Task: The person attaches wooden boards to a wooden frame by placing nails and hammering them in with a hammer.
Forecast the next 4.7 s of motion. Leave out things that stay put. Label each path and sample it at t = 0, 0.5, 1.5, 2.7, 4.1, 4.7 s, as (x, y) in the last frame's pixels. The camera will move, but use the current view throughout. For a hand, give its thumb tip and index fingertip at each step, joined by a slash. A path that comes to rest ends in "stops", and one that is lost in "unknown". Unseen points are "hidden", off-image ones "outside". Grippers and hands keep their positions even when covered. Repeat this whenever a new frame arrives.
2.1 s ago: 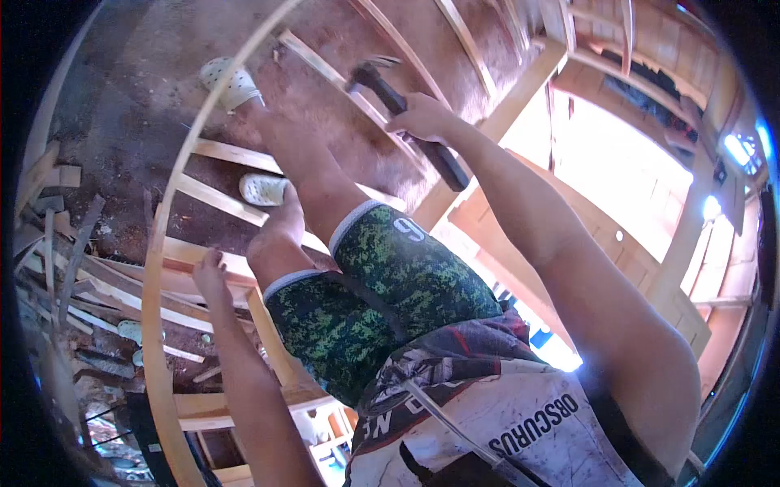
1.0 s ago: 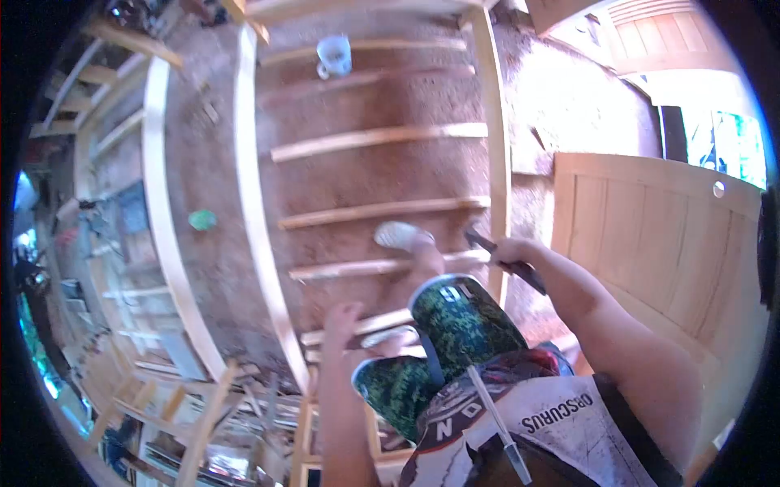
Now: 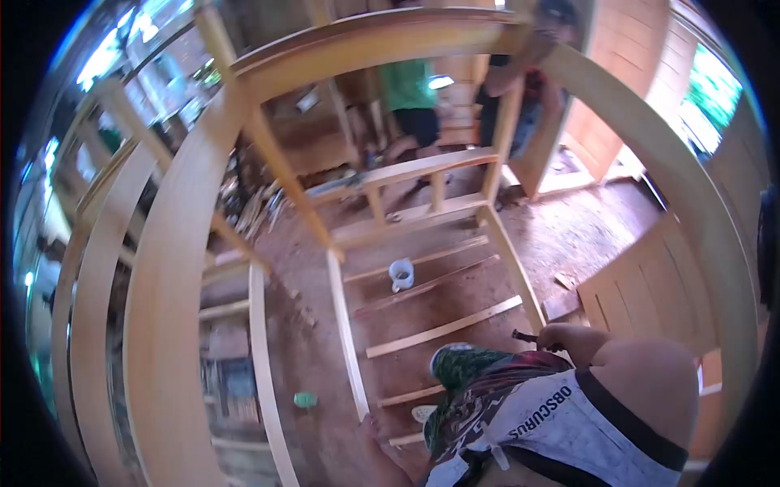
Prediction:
claw hammer with dark handle: (534, 340) (470, 250) (427, 243) (397, 237) (399, 242) (402, 243)
left hand: (368, 414)/(373, 414) (424, 395)/(426, 402) (396, 261)/(399, 266) (409, 280)/(408, 285) (406, 279)/(405, 283) (416, 278)/(415, 282)
right hand: (536, 350)/(545, 350) (458, 249)/(461, 253) (414, 245)/(418, 246) (394, 241)/(392, 240) (396, 245)/(396, 244) (401, 246)/(399, 245)

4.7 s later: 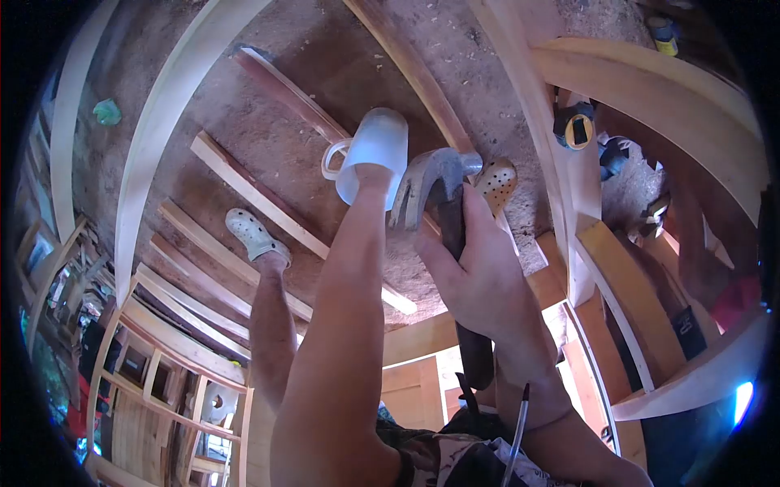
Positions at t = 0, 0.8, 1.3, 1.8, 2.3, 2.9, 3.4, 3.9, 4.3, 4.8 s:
claw hammer with dark handle: (455, 237) (452, 238) (436, 251) (392, 248) (396, 291) (389, 299) (361, 357) (274, 398) (211, 478) hidden
handful of nails: hidden hidden (353, 159) (378, 208) (383, 264) (342, 274) (286, 310) (233, 345) (198, 368) hidden
left hand: (398, 160)/(390, 156) (391, 146)/(385, 143) (374, 160)/(367, 165) (393, 217)/(388, 212) (372, 284)/(373, 266) (360, 284)/(346, 265) (315, 263)/(364, 272) (217, 306)/(266, 297) (179, 347)/(200, 352) unknown
right hand: (435, 244)/(451, 203) (433, 233)/(450, 197) (427, 206)/(421, 194) (415, 199)/(399, 175) (421, 245)/(411, 222) (411, 252)/(403, 235) (324, 323)/(351, 299) (221, 371)/(257, 341) (183, 468)/(179, 439) unknown

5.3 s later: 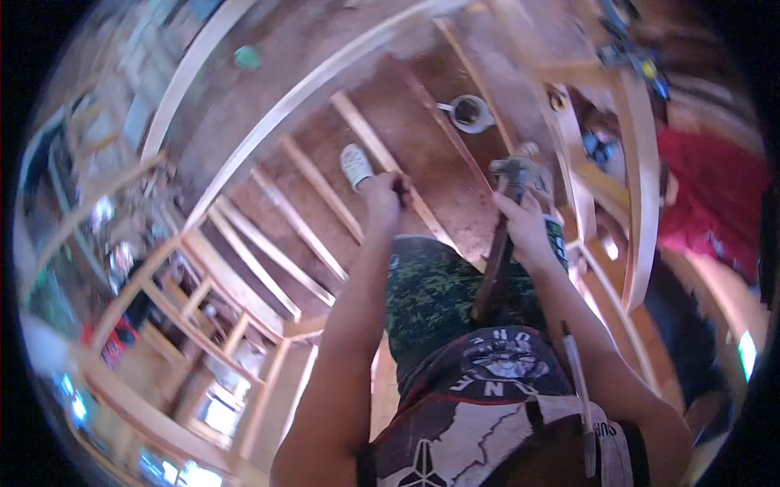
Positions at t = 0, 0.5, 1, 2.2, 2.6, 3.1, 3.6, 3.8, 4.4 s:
claw hammer with dark handle: (506, 225) (412, 249) (182, 334) (142, 288) (172, 241) (204, 243) (277, 264) (282, 269) (284, 267)
handful of nails: (400, 187) (276, 263) (177, 335) (152, 290) (179, 241) (183, 223) hidden hidden hidden
left hand: (394, 173)/(403, 183) (325, 224)/(338, 229) (167, 324)/(172, 334) (142, 291)/(143, 287) (175, 237)/(177, 234) (182, 218)/(183, 214) (206, 177)/(205, 174) (211, 176)/(211, 174) (212, 178)/(214, 174)
right hand: (496, 196)/(499, 193) (359, 209)/(368, 210) (182, 339)/(180, 322) (145, 285)/(147, 279) (171, 233)/(175, 232) (197, 214)/(200, 222) (277, 247)/(278, 252) (282, 250)/(283, 256) (283, 249)/(285, 254)

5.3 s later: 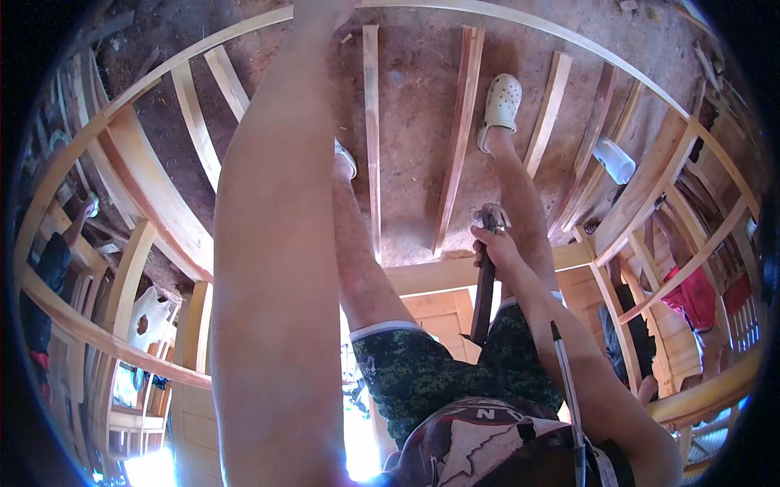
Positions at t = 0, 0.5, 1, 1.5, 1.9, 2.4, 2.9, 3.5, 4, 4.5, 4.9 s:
claw hammer with dark handle: (487, 268) (487, 268) (574, 176) outside outside outside outside outside outside outside outside
left hand: outside outside (345, 9)/(338, 7) outside outside outside outside outside outside stops
right hand: (474, 227)/(478, 237) (472, 227)/(478, 237) (545, 128)/(539, 134) outside outside outside outside outside outside outside outside

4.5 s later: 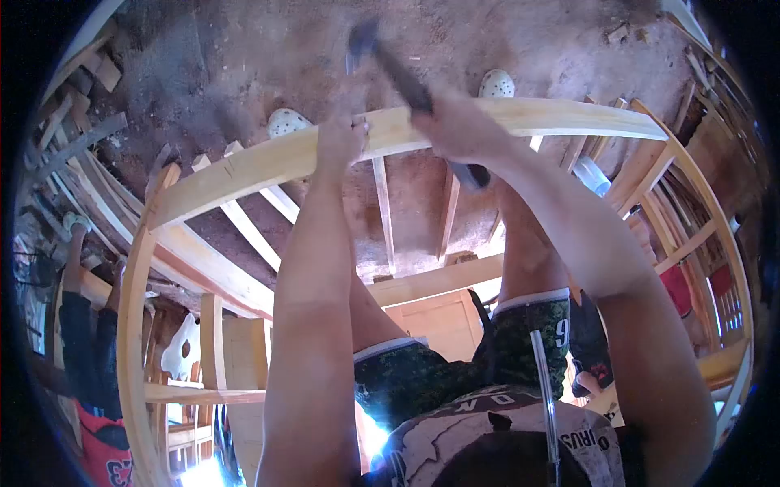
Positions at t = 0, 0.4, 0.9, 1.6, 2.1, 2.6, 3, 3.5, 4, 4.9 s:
claw hammer with dark handle: (414, 97) (415, 115) (423, 114) (470, 148) (476, 190) (446, 140) (449, 128) (422, 102) (417, 89) (412, 76)
single steel nail: hidden hidden hidden (437, 153) (452, 216) (393, 154) (360, 121) (363, 120) (364, 115) (364, 111)
left hand: (367, 126)/(363, 130) (367, 128)/(363, 129) (358, 123)/(354, 127) (386, 148)/(393, 136) (445, 220)/(437, 211) (323, 120)/(328, 125) (354, 113)/(351, 113) (361, 115)/(351, 119) stops
right hand: (420, 119)/(434, 118) (421, 119)/(432, 113) (423, 130)/(423, 124) (453, 167)/(449, 168) (470, 214)/(470, 212) (440, 152)/(432, 146) (446, 148)/(445, 131) (431, 125)/(441, 120) (426, 108)/(440, 105) (423, 92)/(437, 89)

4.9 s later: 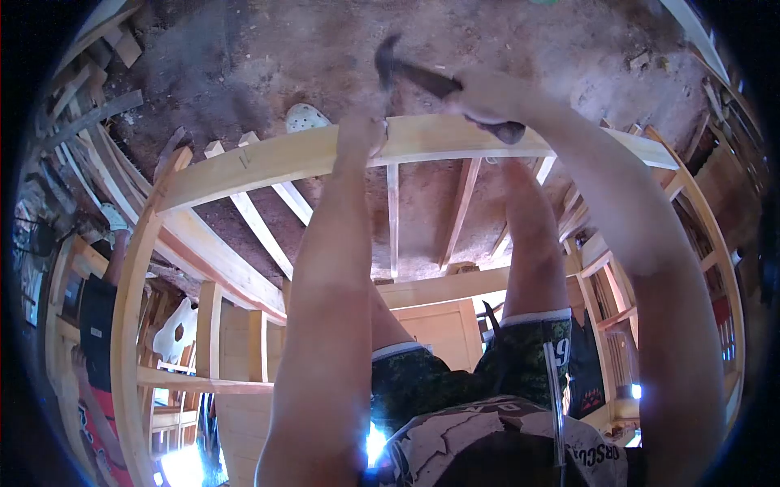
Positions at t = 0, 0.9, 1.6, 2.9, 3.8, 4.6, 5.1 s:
claw hammer with dark handle: (441, 88) (439, 60) (531, 284) (568, 325) (530, 307) stops
handful of nails: hidden hidden (488, 266) (557, 322) hidden hidden hidden
left hand: (381, 121)/(375, 121) (292, 164)/(300, 170) (495, 263)/(497, 245) (567, 318)/(563, 315) (542, 150)/(530, 145) (536, 151)/(526, 142) (539, 148)/(519, 139)
right hand: (450, 105)/(464, 103) (440, 89)/(455, 93) (522, 276)/(526, 271) (567, 322)/(566, 317) (527, 305)/(529, 301) stops

